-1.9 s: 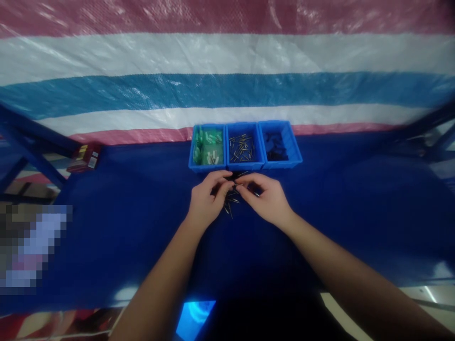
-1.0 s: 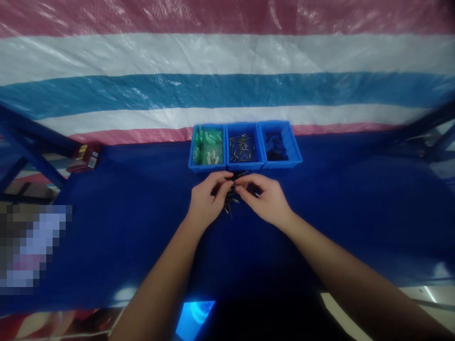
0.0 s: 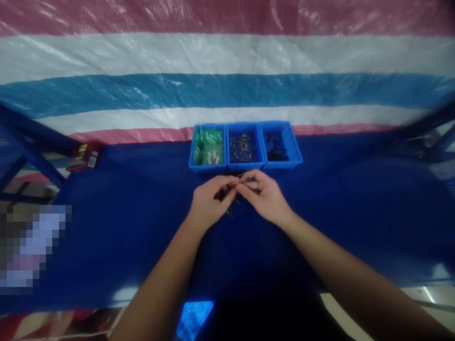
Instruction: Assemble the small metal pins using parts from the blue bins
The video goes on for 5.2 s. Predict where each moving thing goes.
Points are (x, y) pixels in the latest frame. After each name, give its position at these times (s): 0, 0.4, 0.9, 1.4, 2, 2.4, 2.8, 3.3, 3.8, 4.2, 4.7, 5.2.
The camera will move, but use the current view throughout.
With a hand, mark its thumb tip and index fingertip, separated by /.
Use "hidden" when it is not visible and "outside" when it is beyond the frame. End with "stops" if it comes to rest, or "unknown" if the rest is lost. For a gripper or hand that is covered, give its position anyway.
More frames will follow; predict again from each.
small metal pin: (237, 186) (236, 183) (236, 182) (237, 181) (237, 181) (238, 183) (239, 182) (244, 174) hidden hidden hidden hidden
left hand: (235, 188)/(238, 181) (230, 184)/(233, 176) (231, 185)/(234, 177) (233, 185)/(232, 173) (231, 185)/(231, 174) (234, 188)/(233, 176) (234, 189)/(234, 176) (228, 184)/(231, 174) (226, 184)/(232, 178) (227, 184)/(232, 179) (232, 186)/(235, 179) (234, 189)/(236, 178)
right hand: (236, 186)/(241, 184) (237, 185)/(237, 184) (239, 184)/(237, 182) (241, 182)/(239, 178) (241, 182)/(239, 181) (243, 180)/(244, 188) (243, 179)/(247, 193) (251, 166)/(251, 184) (248, 181)/(243, 176) (247, 181)/(236, 172) (248, 179)/(237, 172) (242, 179)/(243, 177)

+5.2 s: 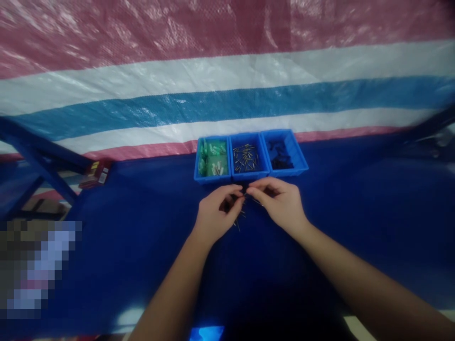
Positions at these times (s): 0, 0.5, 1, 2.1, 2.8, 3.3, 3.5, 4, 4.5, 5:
right hand: (248, 190)/(249, 187) (245, 193)/(245, 189) (244, 194)/(244, 190) (244, 195)/(243, 191) (243, 196)/(241, 192) stops

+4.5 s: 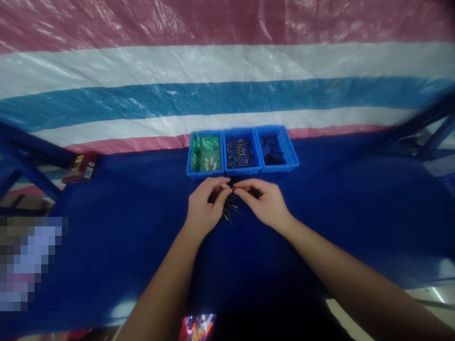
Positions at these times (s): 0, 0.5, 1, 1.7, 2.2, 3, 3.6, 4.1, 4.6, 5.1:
left hand: (229, 191)/(229, 180) (229, 193)/(228, 178) (230, 193)/(229, 180) (230, 194)/(228, 180) (231, 193)/(231, 189) (227, 190)/(227, 193) (235, 196)/(235, 193) (230, 192)/(232, 195) (227, 191)/(229, 198) (227, 190)/(229, 197)
right hand: (236, 190)/(234, 186) (236, 192)/(233, 189) (236, 191)/(237, 192) (238, 188)/(237, 201) (241, 182)/(241, 197) (236, 191)/(233, 192) (238, 189)/(239, 197) (239, 188)/(239, 200) (249, 172)/(241, 170) (249, 187)/(239, 180)

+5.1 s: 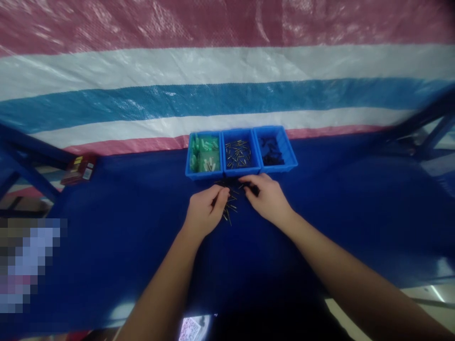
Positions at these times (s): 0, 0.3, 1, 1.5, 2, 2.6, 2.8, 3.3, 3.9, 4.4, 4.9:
small metal pin: (242, 186) (242, 187) (235, 187) stops
left hand: (226, 191)/(228, 198) (226, 192)/(228, 198) (229, 193)/(231, 190) (227, 193)/(227, 188) (228, 193)/(228, 188) (227, 191)/(227, 190) (227, 191)/(228, 189) (227, 191)/(228, 193) (227, 191)/(228, 195) (228, 191)/(229, 193) (229, 192)/(231, 190)
right hand: (248, 188)/(239, 181) (246, 189)/(238, 187) (240, 187)/(239, 184) (239, 187)/(238, 184) (239, 188)/(238, 185) (238, 189)/(236, 185) (238, 190)/(236, 185) (237, 192)/(234, 187) stops

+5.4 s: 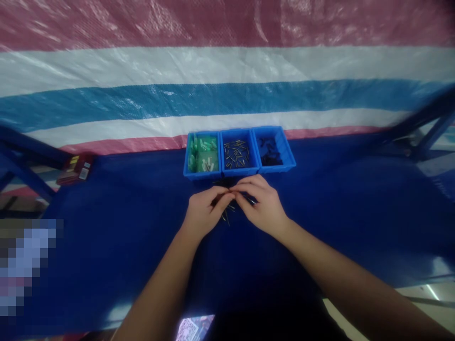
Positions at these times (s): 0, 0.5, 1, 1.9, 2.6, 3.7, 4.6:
left hand: (231, 195)/(231, 195) (227, 193)/(230, 191) (228, 195)/(228, 196) (224, 191)/(225, 196) (221, 191)/(224, 194) (223, 191)/(226, 194) (225, 191)/(227, 193)
right hand: (237, 192)/(229, 191) (236, 192)/(235, 192) (236, 187)/(238, 204) (235, 191)/(235, 202) (238, 180)/(239, 195) (241, 187)/(234, 189) (234, 193)/(231, 190)

